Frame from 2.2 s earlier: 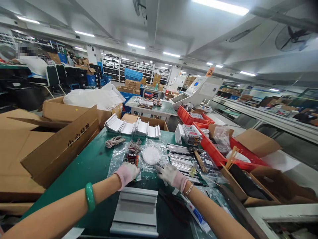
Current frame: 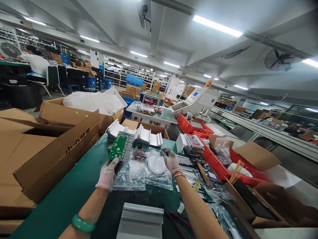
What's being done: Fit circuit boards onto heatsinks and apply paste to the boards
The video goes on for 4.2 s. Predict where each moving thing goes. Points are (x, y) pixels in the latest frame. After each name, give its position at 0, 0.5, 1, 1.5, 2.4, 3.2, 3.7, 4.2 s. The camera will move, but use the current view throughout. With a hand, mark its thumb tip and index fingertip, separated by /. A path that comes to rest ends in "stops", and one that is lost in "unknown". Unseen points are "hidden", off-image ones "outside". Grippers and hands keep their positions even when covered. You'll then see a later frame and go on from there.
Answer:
green circuit board: (119, 147) (126, 149) (134, 154) (138, 155) (139, 158) (139, 158) (142, 161) (170, 210)
flat metal paste spatula: (163, 153) (161, 154) (160, 162) (150, 172) (150, 172) (173, 157) (169, 193) (169, 193)
left hand: (120, 157)/(116, 156) (123, 160)/(119, 159) (131, 167)/(127, 163) (133, 168)/(131, 163) (133, 169)/(131, 166) (133, 170)/(131, 167) (137, 172)/(135, 165) (131, 187)/(139, 175)
right hand: (162, 151)/(161, 152) (158, 149)/(160, 152) (162, 160)/(160, 159) (153, 176)/(150, 176) (156, 184)/(152, 183) (176, 158)/(174, 154) (175, 181)/(169, 172) (192, 213)/(181, 188)

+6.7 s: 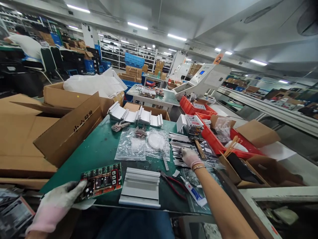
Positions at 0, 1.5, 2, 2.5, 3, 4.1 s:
green circuit board: (101, 181) (102, 189) (116, 188) (134, 192) stops
narrow silver strip: (182, 153) (178, 204) (166, 208) (158, 210) (157, 202) (150, 213)
left hand: (86, 180)/(85, 189) (93, 180)/(83, 195) (102, 184)/(101, 185) (121, 202)/(117, 197) (117, 200)/(116, 189) (116, 199)/(115, 198)
right hand: (179, 155)/(181, 153) (169, 203)/(169, 199) (159, 208)/(158, 203) (153, 210)/(151, 199) (159, 203)/(154, 198) (153, 216)/(150, 220)

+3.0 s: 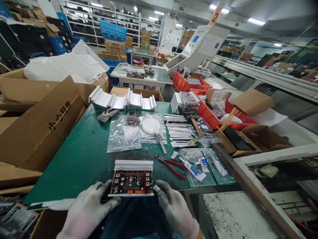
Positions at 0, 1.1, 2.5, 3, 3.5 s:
narrow silver strip: (157, 189) (150, 200) (168, 171) (168, 173) (165, 173)
left hand: (114, 195)/(112, 183) (112, 195)/(112, 193) (114, 193)/(114, 175) stops
right hand: (158, 190)/(153, 185) (154, 203)/(150, 206) (163, 174)/(156, 171) (159, 174)/(155, 175) (181, 173)/(180, 164)

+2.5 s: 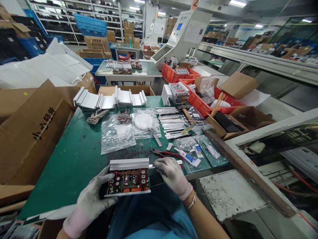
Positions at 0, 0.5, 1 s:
right hand: (159, 167)/(152, 166) (156, 168)/(152, 169) (176, 164)/(174, 155)

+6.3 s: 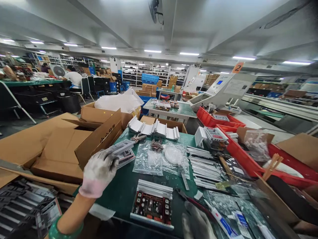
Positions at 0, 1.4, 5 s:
aluminium heatsink: (153, 203) (157, 195) hidden
single grey cover panel: (118, 148) (153, 211) hidden
left hand: (116, 159)/(116, 161) (141, 222)/(146, 197) unknown
right hand: (185, 214)/(188, 202) (168, 225)/(159, 219) (189, 149)/(186, 140)

